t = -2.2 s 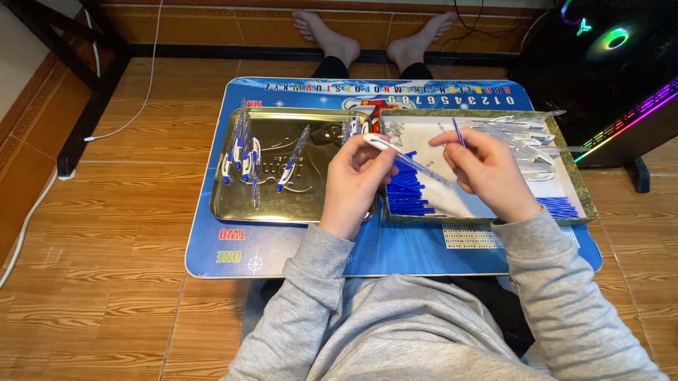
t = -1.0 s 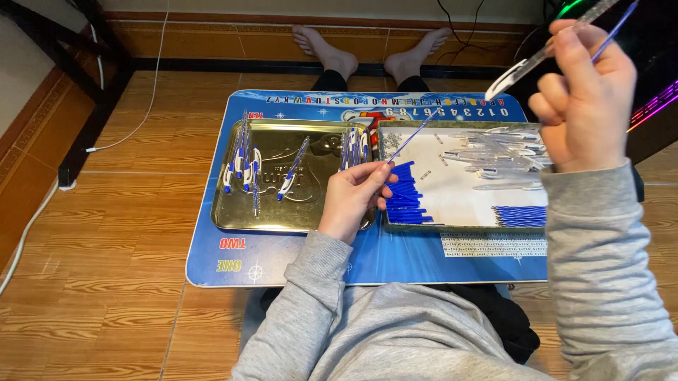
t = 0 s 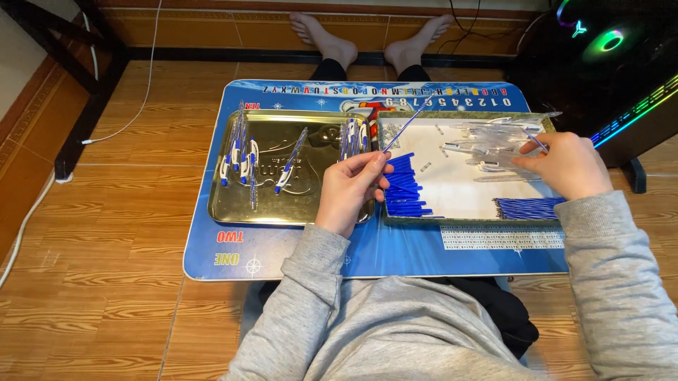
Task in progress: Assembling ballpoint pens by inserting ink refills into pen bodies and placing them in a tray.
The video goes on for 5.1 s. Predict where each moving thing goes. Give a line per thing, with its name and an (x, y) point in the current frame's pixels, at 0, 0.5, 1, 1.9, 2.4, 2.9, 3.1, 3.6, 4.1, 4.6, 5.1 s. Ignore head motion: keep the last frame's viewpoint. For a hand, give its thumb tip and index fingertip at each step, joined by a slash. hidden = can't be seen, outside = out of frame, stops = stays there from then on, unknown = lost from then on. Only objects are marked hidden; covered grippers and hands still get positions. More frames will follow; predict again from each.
blue ink refill: (536, 141) (509, 116) (460, 66) (403, 116) (418, 105) (488, 166) (503, 180) (529, 185) (543, 187) (542, 171) (528, 145)
blue ink refill: (406, 126) (423, 131) (401, 127) (400, 127) (388, 125) (478, 178) (495, 192) (524, 201) (527, 202) (527, 202) hidden
clear pen body with white clip: (291, 160) (291, 160) (291, 160) (291, 160) (291, 160) (291, 160) (291, 160) (291, 160) (291, 160) (291, 160) (288, 143)
blue pen plunger: (278, 189) (278, 189) (278, 189) (278, 189) (278, 189) (278, 189) (278, 189) (278, 189) (278, 189) (281, 161) (285, 128)
left hand: (382, 161)/(389, 155) (392, 165)/(396, 158) (393, 167)/(394, 162) (393, 165)/(394, 161) (386, 162)/(392, 159) (405, 180)/(408, 175) (404, 179)/(408, 174) (405, 182)/(409, 176) (387, 168)/(395, 161) (288, 168)/(273, 160) (289, 150)/(277, 147)
right hand: (513, 162)/(527, 155) (482, 114)/(461, 111) (422, 79)/(411, 81) (380, 140)/(387, 131) (394, 118)/(378, 116) (478, 181)/(479, 175) (496, 196)/(498, 190) (526, 205)/(525, 199) (531, 197)/(543, 203) (529, 181)/(541, 177) (517, 149)/(507, 150)

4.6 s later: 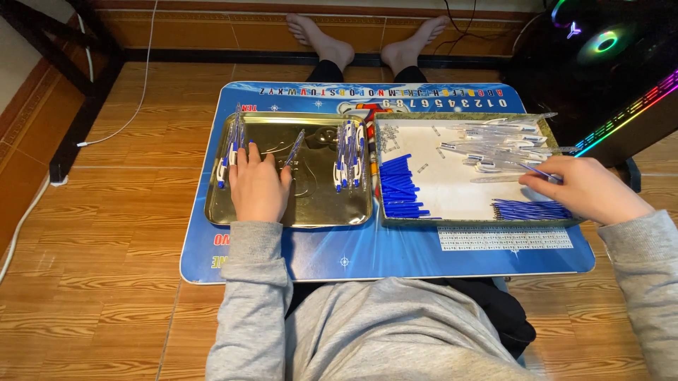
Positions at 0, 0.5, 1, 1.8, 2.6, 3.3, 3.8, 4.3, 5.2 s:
blue ink refill: (538, 173) (524, 147) (475, 133) (419, 150) (476, 105) (487, 87) (419, 157) (416, 144) (471, 105)
clear pen body with white clip: (289, 160) (286, 146) (318, 131) (374, 147) (388, 157) (392, 174) (387, 172) (383, 168) (432, 121)
blue pen plunger: (277, 165) (282, 131) (287, 91) (357, 97) (392, 110) (432, 120) (403, 169) hidden hidden
blue ink refill: (292, 155) (288, 144) (324, 138) (376, 154) (387, 164) (389, 180) (385, 178) (383, 174) (428, 124)
left hand: (286, 171)/(271, 163) (287, 153)/(275, 150) (314, 123)/(318, 117) (366, 143)/(368, 128) (393, 157)/(391, 142) (397, 162)/(403, 167) (392, 160)/(399, 165) (383, 153)/(387, 148) (388, 156)/(396, 158)
right hand: (525, 183)/(537, 179) (513, 151)/(503, 152) (455, 133)/(441, 126) (404, 156)/(391, 143) (449, 119)/(424, 105) (448, 103)/(434, 102) (401, 167)/(405, 163) (406, 158)/(406, 159) (440, 118)/(430, 111)

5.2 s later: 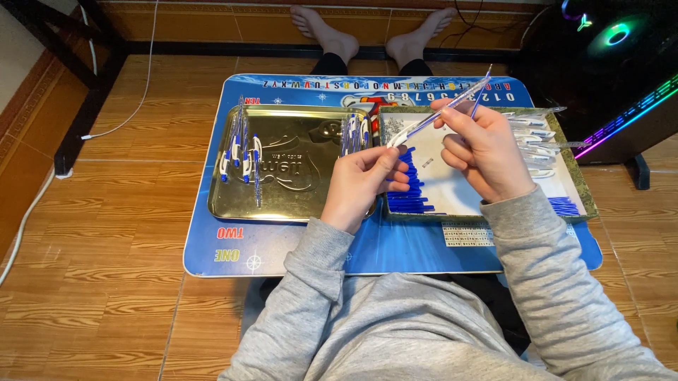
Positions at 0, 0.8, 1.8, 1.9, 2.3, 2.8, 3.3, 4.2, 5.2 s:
blue ink refill: (479, 97) (603, 29) (531, 114) (532, 114) (533, 117) (482, 93) (422, 104) (413, 99) (514, 170)
clear pen body with white clip: (438, 113) (542, 46) (513, 134) (508, 133) (508, 133) (508, 133) (508, 133) (508, 133) hidden
blue ink refill: (433, 116) (411, 114) (400, 118) (400, 117) (405, 118) (415, 125) (408, 117) (402, 116) (510, 182)
left hand: (392, 149)/(400, 152) (367, 144)/(381, 136) (362, 141)/(379, 135) (362, 142)/(378, 136) (364, 144)/(379, 138) (378, 145)/(390, 143) (373, 144)/(385, 142) (370, 146)/(381, 142) (414, 171)/(426, 170)
right hand: (446, 110)/(436, 103) (553, 46)/(542, 41) (518, 135)/(528, 125) (518, 136)/(527, 125) (517, 135)/(526, 124) (451, 96)/(433, 95) (399, 119)/(404, 122) (402, 115)/(396, 117) (508, 187)/(509, 180)

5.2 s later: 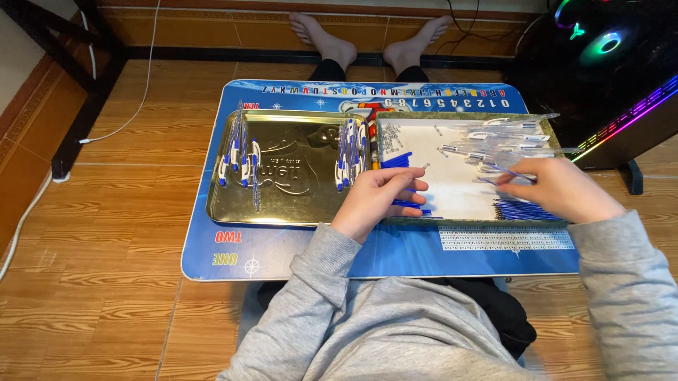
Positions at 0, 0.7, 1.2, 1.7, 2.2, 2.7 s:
blue ink refill: (511, 174) (537, 181) (537, 183) (538, 161) (528, 143) (455, 146)
blue ink refill: (506, 185) (528, 200) (527, 202) hidden hidden hidden
clear pen body with white clip: (255, 177) (255, 177) (255, 177) (271, 165) (285, 153) (382, 153)
left hand: (412, 174)/(424, 173) (410, 172)/(421, 171) (321, 145)/(318, 133) (293, 164)/(281, 155) (294, 152)/(283, 123) (363, 130)/(350, 115)
right hand: (504, 190)/(506, 184) (532, 202)/(531, 196) (526, 199)/(534, 196) (530, 168)/(532, 169) (510, 141)/(496, 150) (432, 146)/(412, 131)

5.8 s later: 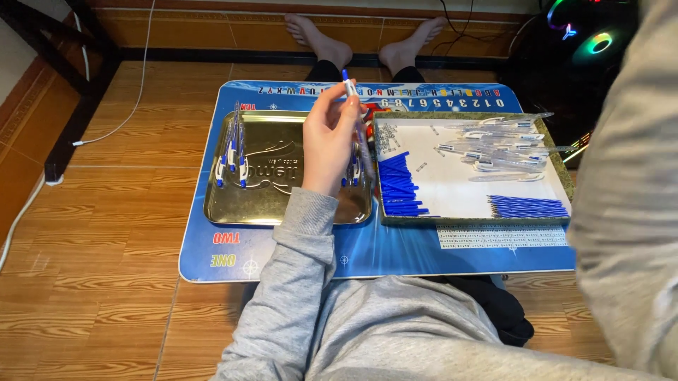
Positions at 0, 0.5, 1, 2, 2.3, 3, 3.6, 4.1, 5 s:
blue ink refill: hidden (443, 83) (447, 94) (454, 114) (476, 88) (602, 40) (509, 122) (515, 113) (406, 112)
clear pen body with white clip: (360, 129) (382, 136) (371, 136) (387, 123) (434, 95) (538, 65) (497, 132) stops
blue pen plunger: (345, 75) (404, 104) (396, 159) (392, 158) hidden hidden hidden hidden hidden
blue ink refill: (362, 138) (378, 144) (371, 143) (392, 124) (429, 100) (415, 97) (410, 94) (414, 94) (402, 96)
left hand: (357, 97)/(353, 84) (401, 126)/(395, 108) (368, 117)/(377, 112) (348, 120)/(343, 110) (393, 142)/(392, 134) (390, 144)/(394, 135) (387, 142)/(391, 132) (390, 142)/(393, 134) (382, 142)/(382, 137)

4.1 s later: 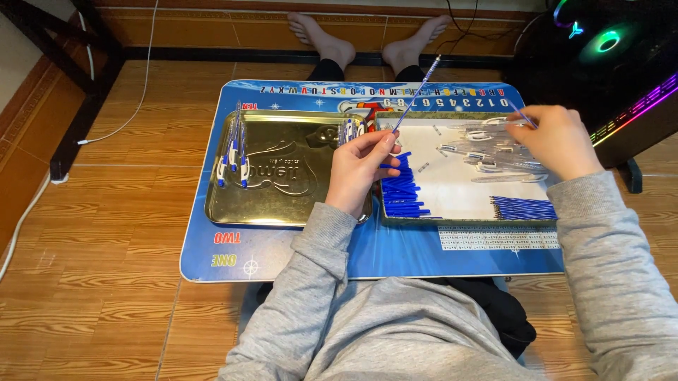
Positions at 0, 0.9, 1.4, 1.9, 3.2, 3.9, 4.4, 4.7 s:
blue ink refill: (519, 112) (408, 111) (395, 115) (410, 105) (526, 180) (527, 170) stops
blue ink refill: (416, 93) (405, 94) (397, 90) (389, 90) (519, 195) (520, 199) hidden hidden
left hand: (392, 141)/(395, 133) (385, 141)/(384, 136) (377, 138)/(377, 133) (373, 136)/(374, 132) (398, 153)/(406, 147) (277, 143)/(274, 138) (287, 162)/(279, 156) (279, 163)/(277, 151)
right hand: (510, 130)/(516, 117) (395, 124)/(396, 130) (380, 134)/(382, 138) (392, 116)/(389, 126) (515, 195)/(514, 188) (513, 183)/(512, 175) (513, 181)/(514, 173) (513, 178)/(519, 168)

